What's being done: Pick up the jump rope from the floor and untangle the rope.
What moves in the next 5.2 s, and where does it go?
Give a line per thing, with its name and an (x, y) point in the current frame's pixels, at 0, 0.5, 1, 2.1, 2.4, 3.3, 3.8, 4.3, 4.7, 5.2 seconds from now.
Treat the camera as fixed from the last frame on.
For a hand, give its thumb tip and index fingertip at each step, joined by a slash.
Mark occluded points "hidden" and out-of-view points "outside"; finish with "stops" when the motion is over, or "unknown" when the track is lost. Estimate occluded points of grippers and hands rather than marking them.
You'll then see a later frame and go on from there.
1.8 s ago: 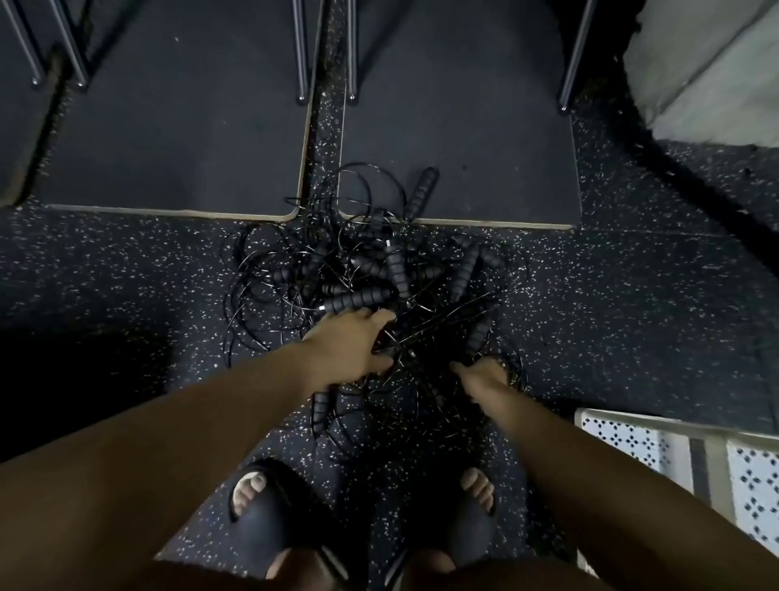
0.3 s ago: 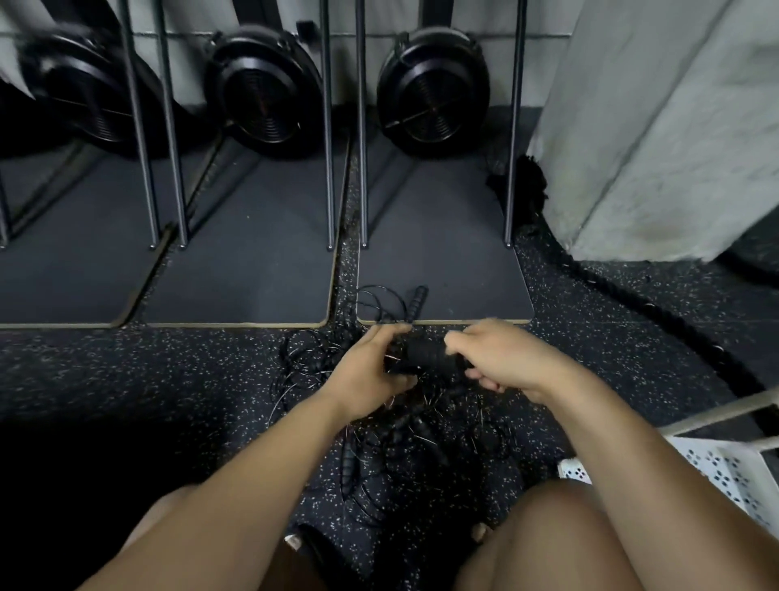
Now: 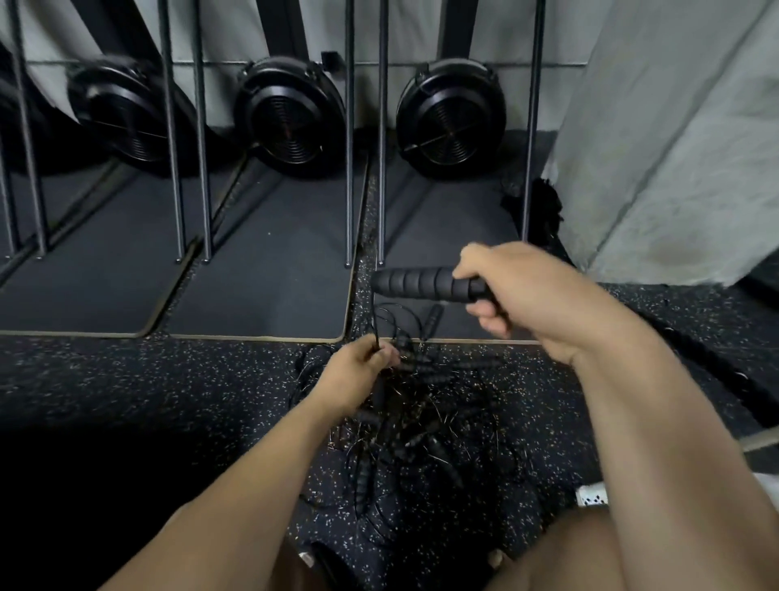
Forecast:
black jump rope with foam handles: (426, 285) (446, 274) (461, 278) outside outside outside outside outside outside outside
left hand: (389, 349)/(395, 358) (382, 330)/(385, 348) (383, 310)/(378, 323) (327, 460)/(344, 519) (383, 587)/outside outside outside outside outside outside
right hand: (453, 264)/(458, 290) (439, 289)/(437, 287) (413, 296)/(415, 308) unknown

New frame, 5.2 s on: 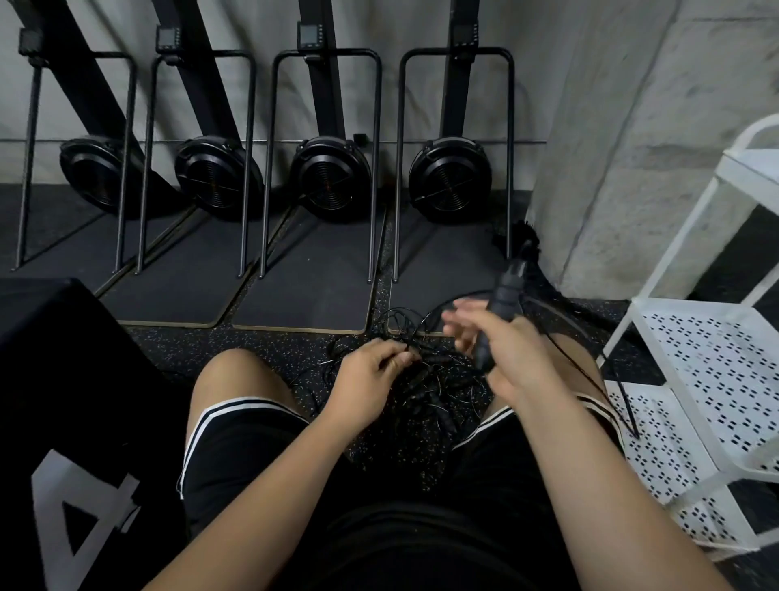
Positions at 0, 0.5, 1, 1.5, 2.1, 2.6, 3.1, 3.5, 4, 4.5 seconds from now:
black jump rope with foam handles: (503, 305) (436, 337) (509, 280) (495, 286) (543, 231) (460, 304) (480, 278) (455, 276) (517, 227) (559, 213)
left hand: (407, 354)/(413, 353) (397, 332)/(406, 328) (419, 390)/(420, 392) (433, 351)/(432, 361) (396, 351)/(392, 367) (429, 336)/(416, 349) (410, 361)/(418, 359) (427, 329)/(411, 323) (395, 328)/(404, 316) (393, 330)/(398, 328)
right hand: (454, 318)/(456, 309) (404, 356)/(403, 357) (454, 284)/(460, 287) (443, 292)/(451, 296) (491, 223)/(490, 225) (433, 318)/(437, 326) (446, 297)/(451, 300) (423, 294)/(428, 298) (469, 238)/(471, 239) (508, 216)/(513, 219)

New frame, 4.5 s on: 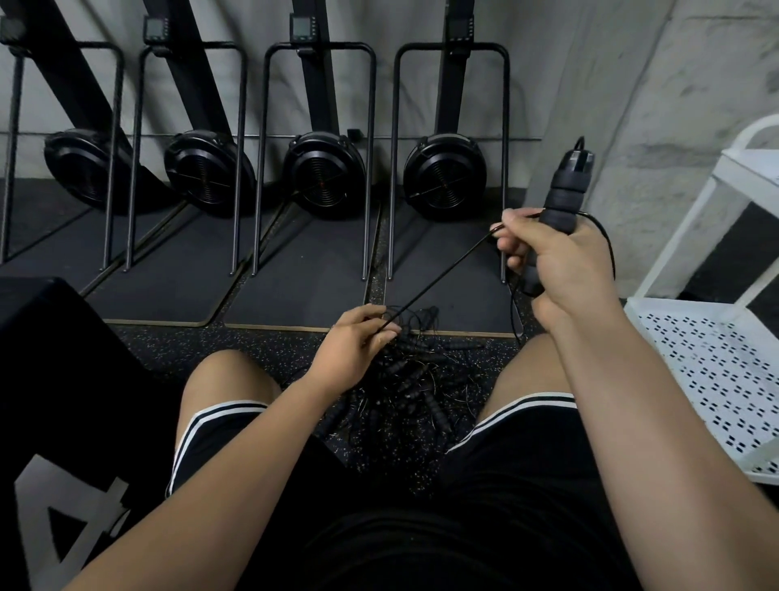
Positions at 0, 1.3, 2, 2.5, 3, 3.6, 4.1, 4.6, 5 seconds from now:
black jump rope with foam handles: (559, 213) (470, 259) (489, 231) (478, 229) (481, 220) (490, 210) (488, 210) (477, 228) (481, 224)
left hand: (389, 331)/(394, 329) (428, 322)/(415, 308) (430, 315)/(422, 307) (423, 309)/(419, 278) (431, 334)/(422, 296) (438, 346)/(427, 302) (407, 303)/(403, 279) (408, 284)/(413, 273) (393, 245)/(392, 229)
right hand: (508, 216)/(513, 220) (436, 276)/(438, 284) (452, 239)/(455, 245) (448, 243)/(452, 247) (445, 233)/(449, 238) (450, 223)/(454, 229) (450, 222)/(455, 226) (448, 243)/(452, 245) (456, 242)/(459, 243)

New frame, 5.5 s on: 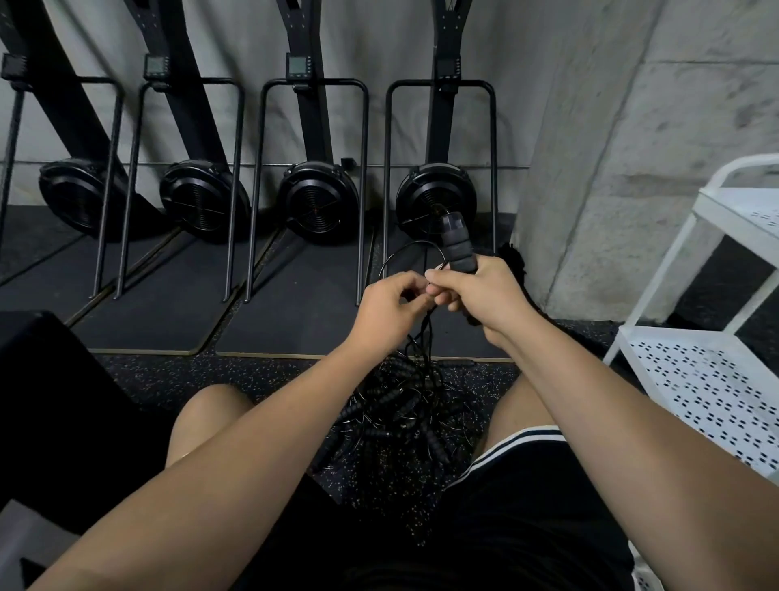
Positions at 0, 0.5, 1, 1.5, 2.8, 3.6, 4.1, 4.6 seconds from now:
black jump rope with foam handles: (460, 256) (510, 215) (452, 294) (458, 281) (487, 258) (497, 250) (502, 245) (493, 243)
left hand: (432, 297)/(431, 296) (411, 327)/(399, 335) (418, 325)/(411, 326) (413, 342)/(420, 341) (372, 302)/(375, 303) (400, 321)/(406, 318) (381, 318)/(379, 327) (371, 309)/(359, 291)
right hand: (431, 276)/(434, 278) (470, 225)/(471, 231) (424, 313)/(427, 317) (431, 297)/(435, 303) (455, 270)/(459, 274) (462, 263)/(464, 266) (468, 258)/(474, 261) (457, 255)/(462, 259)

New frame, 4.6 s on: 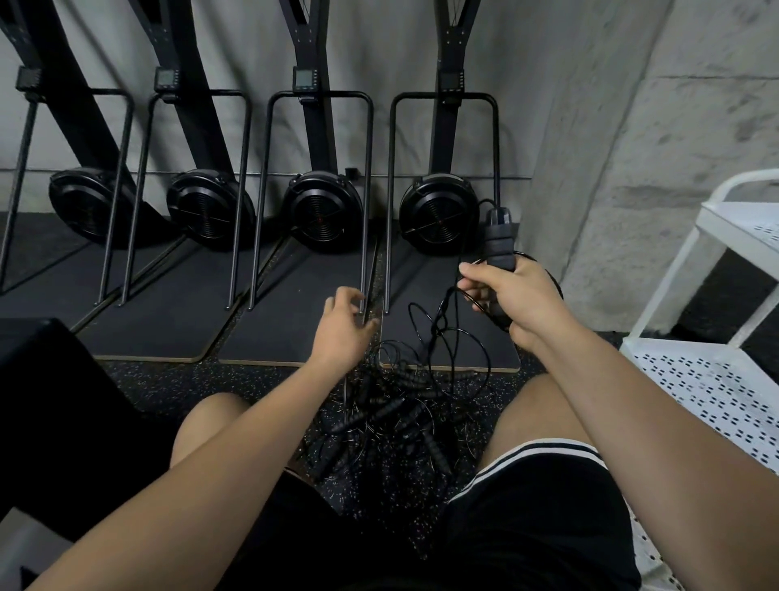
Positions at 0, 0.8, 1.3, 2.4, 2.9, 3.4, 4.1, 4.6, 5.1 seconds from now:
black jump rope with foam handles: (498, 256) (505, 248) (509, 250) (560, 228) (522, 230) (496, 239) (521, 239) (556, 232) (502, 243)
left hand: (376, 319)/(364, 301) (452, 324)/(438, 350) (444, 315)/(442, 336) (314, 356)/(306, 367) (348, 333)/(342, 332) (433, 281)/(449, 261) (378, 288)/(383, 280) (319, 316)/(327, 308) (375, 305)/(385, 306)
right hand: (462, 267)/(467, 271) (469, 254)/(470, 258) (471, 255)/(473, 257) (518, 233)/(522, 238) (483, 238)/(488, 241) (459, 250)/(462, 253) (489, 250)/(490, 257) (521, 237)/(521, 241) (464, 252)/(469, 256)

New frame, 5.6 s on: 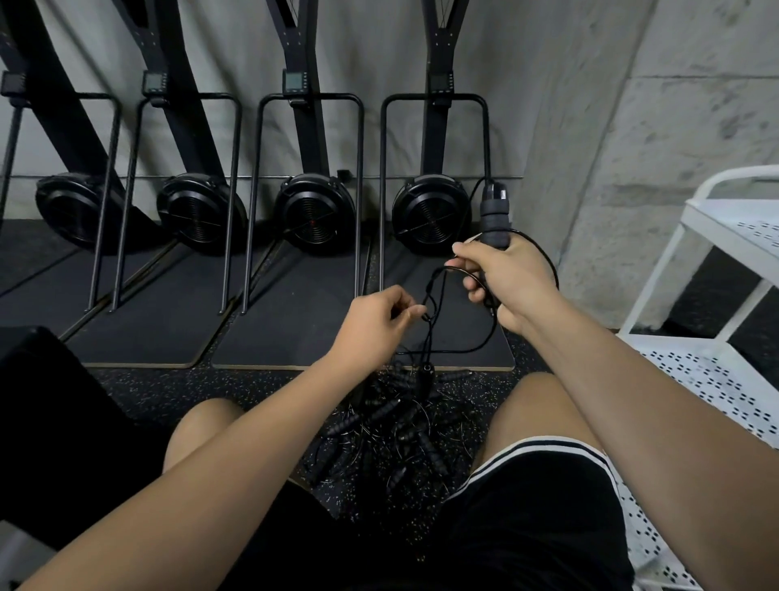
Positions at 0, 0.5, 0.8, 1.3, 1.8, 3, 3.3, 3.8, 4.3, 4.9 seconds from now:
black jump rope with foam handles: (492, 240) (478, 259) (469, 282) (508, 276) (496, 258) (485, 286) (480, 288) (492, 273) (496, 263) (480, 283)
left hand: (422, 307)/(410, 316) (417, 284)/(411, 300) (401, 254)/(402, 268) (336, 240)/(339, 252) (403, 333)/(394, 343) (399, 290)/(405, 307) (384, 289)/(388, 298) (415, 306)/(380, 334) (421, 342)/(397, 366) (399, 310)/(399, 326)
right hand: (455, 248)/(461, 251) (448, 280)/(462, 277) (445, 304)/(453, 304) (497, 284)/(506, 282) (469, 273)/(483, 268) (469, 308)/(476, 300) (466, 312)/(473, 305) (473, 290)/(480, 285) (477, 277)/(484, 271) (450, 302)/(459, 299)

